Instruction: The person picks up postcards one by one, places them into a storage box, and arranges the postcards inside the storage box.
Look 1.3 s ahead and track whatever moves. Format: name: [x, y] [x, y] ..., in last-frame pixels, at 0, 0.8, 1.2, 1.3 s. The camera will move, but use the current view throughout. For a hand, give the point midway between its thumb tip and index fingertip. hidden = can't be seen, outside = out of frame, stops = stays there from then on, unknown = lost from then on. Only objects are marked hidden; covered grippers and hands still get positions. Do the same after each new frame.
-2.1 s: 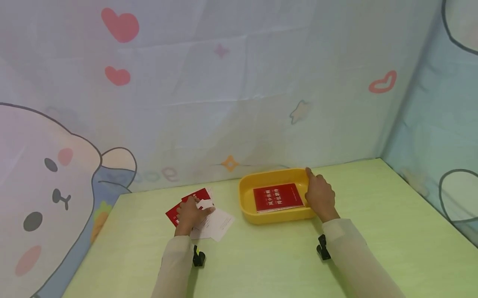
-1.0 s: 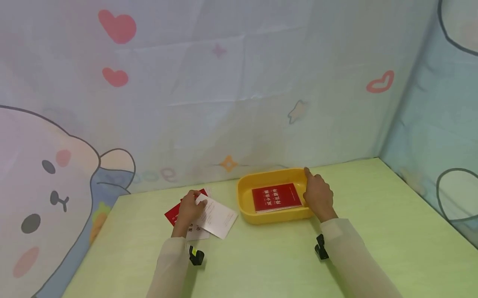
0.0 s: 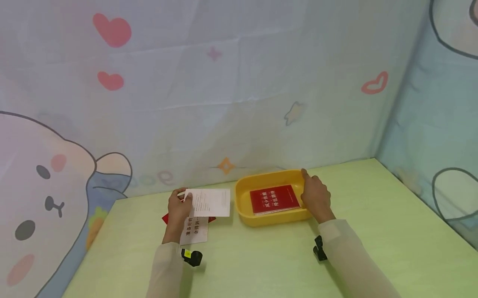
white postcard with faint print: [207, 203] [215, 194] [229, 191] [232, 191]
left hand: [199, 188] [203, 183] [216, 182] [219, 181]

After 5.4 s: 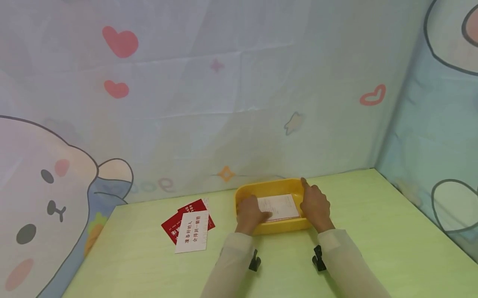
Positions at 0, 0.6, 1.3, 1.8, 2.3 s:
left hand: [268, 206] [268, 208] [267, 207] [265, 194] [262, 188]

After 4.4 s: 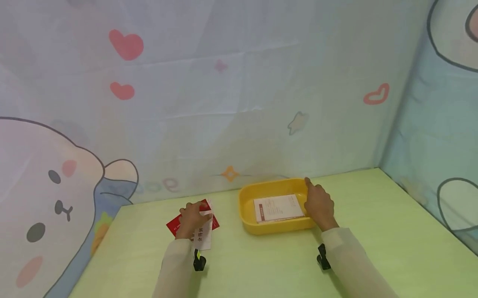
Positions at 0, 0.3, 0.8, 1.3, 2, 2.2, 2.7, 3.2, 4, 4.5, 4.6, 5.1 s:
white postcard with red characters: [199, 229] [199, 230] [201, 232] [204, 231] [209, 232] [210, 232] [211, 229] [211, 222] [210, 211] [213, 203] [215, 202] [225, 199]
left hand: [218, 205] [217, 207] [216, 209] [216, 211] [212, 212] [211, 212] [212, 209] [210, 202] [207, 196] [208, 192] [209, 192] [216, 190]

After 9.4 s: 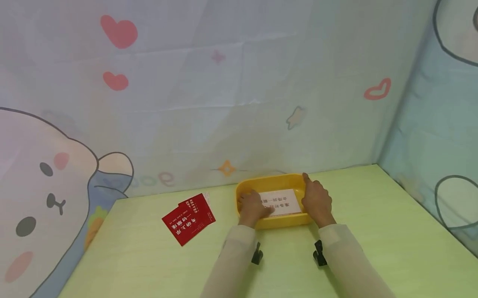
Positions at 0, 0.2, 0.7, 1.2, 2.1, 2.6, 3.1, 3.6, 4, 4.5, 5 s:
left hand: [267, 196] [268, 197] [269, 200] [270, 200] [266, 192] [262, 184] [250, 179] [232, 183] [214, 187] [199, 194] [194, 202]

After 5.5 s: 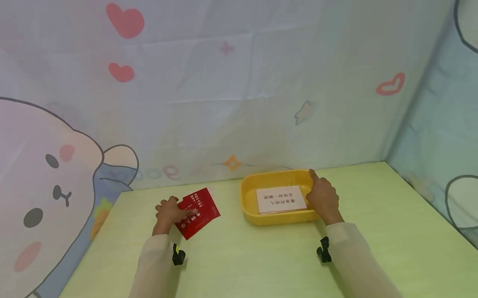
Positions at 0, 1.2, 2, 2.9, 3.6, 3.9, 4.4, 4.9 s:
red postcard with white characters: [190, 218] [190, 219] [193, 219] [206, 212] [208, 207] [208, 200] [212, 193] [223, 189]
left hand: [196, 202] [195, 205] [195, 206] [198, 194] [198, 192] [198, 188] [201, 183] [209, 179]

